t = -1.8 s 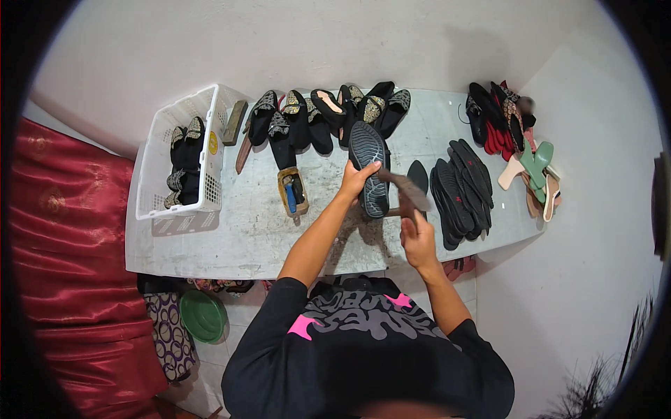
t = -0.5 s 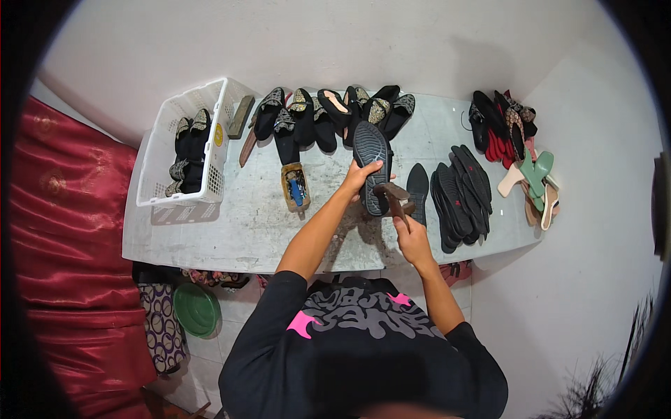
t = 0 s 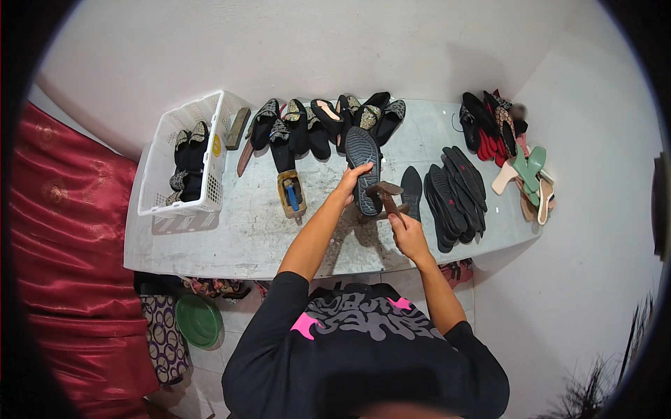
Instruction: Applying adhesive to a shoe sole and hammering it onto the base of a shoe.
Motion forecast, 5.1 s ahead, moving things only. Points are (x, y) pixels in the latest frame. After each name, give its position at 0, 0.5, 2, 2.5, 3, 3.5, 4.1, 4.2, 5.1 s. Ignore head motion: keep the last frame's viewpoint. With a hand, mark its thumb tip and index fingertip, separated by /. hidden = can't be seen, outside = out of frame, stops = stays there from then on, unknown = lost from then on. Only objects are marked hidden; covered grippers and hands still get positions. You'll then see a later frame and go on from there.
right hand: (391, 216)/(393, 228) (396, 210)/(399, 224) (390, 225)/(393, 231) (389, 217)/(391, 223) (390, 214)/(393, 219) (392, 208)/(394, 218) (387, 217)/(394, 224) (387, 212)/(395, 223) (398, 206)/(396, 212)

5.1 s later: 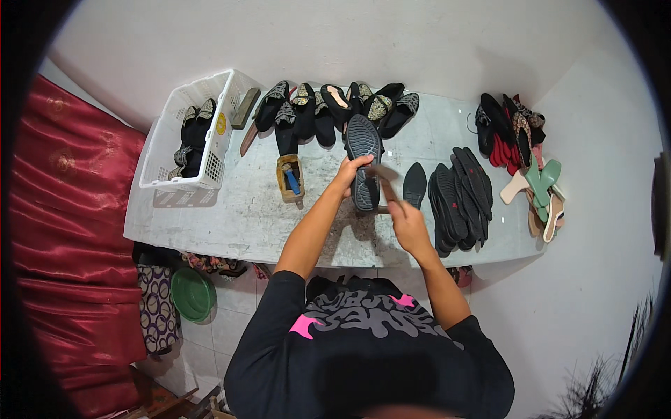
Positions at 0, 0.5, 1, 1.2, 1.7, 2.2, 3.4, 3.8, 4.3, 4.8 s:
black loafer with ribbed sole: (364, 162) (368, 162) (368, 162) (366, 165) (364, 163) (366, 164) (365, 165) (364, 169) (361, 166) (362, 131)
wooden-handled hammer: (389, 192) (390, 195) (409, 218) (385, 206) (387, 214) (415, 192) (386, 214) stops
left hand: (373, 157)/(374, 158) (375, 156)/(378, 159) (374, 156)/(378, 159) (372, 158)/(376, 161) (372, 157)/(376, 160) (373, 156)/(377, 160) (372, 197)/(358, 190) (369, 201)/(350, 190) (357, 167)/(337, 167) (345, 155)/(342, 156)
right hand: (396, 203)/(395, 209) (394, 207)/(394, 216) (407, 221)/(399, 228) (392, 217)/(395, 229) (392, 222)/(394, 227) (411, 202)/(415, 210) (368, 123)/(373, 121) (352, 130)/(348, 126) (350, 144)/(351, 150) (366, 93)/(371, 98)

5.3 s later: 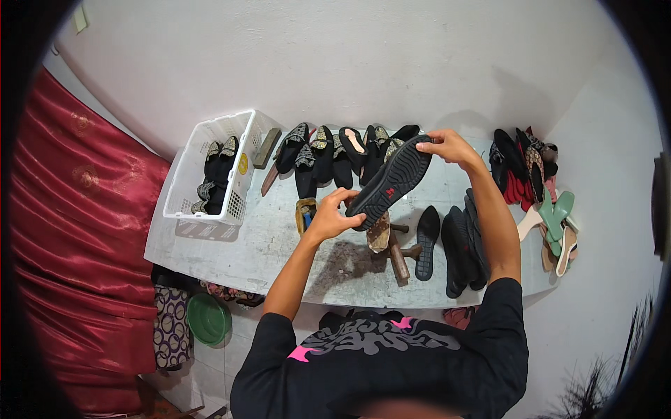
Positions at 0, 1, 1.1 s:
black loafer with ribbed sole: (390, 183) (367, 201) (364, 201)
left hand: (362, 218)/(359, 196) (336, 222)/(300, 191) (333, 223)/(300, 194)
right hand: (418, 148)/(421, 145) (420, 190)/(419, 180) (416, 189)/(415, 179)

